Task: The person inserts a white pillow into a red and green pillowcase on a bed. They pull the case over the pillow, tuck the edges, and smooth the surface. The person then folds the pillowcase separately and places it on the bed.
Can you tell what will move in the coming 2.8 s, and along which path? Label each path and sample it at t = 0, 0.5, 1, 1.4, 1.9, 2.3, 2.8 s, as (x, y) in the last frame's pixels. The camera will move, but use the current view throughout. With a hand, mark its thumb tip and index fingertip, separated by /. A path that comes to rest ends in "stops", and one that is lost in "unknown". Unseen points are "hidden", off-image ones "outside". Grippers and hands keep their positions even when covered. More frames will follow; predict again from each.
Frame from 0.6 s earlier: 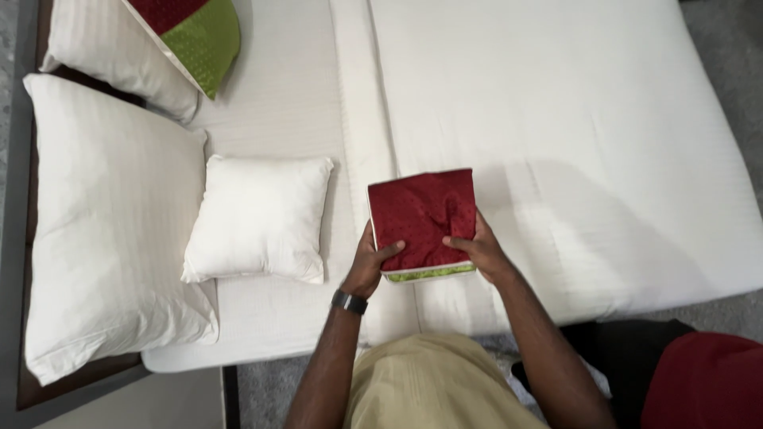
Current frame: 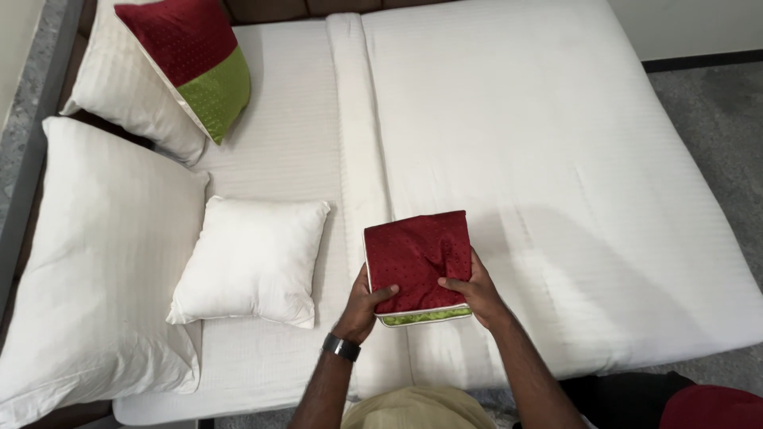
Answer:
folded red and green pillowcase: (418, 266) (424, 260) (428, 311) (429, 273) (411, 326) (433, 317) (451, 303)
left hand: (397, 286)/(386, 253) (389, 290)/(367, 232) (394, 300)/(401, 302) (400, 284)/(414, 288) (400, 310)/(406, 289) (408, 302)/(415, 296) (435, 318)/(437, 291)
right hand: (440, 281)/(452, 242) (449, 297)/(466, 232) (454, 308)/(443, 299) (448, 295)/(448, 268) (456, 311)/(460, 302) (449, 320)/(444, 315) (459, 329)/(479, 273)

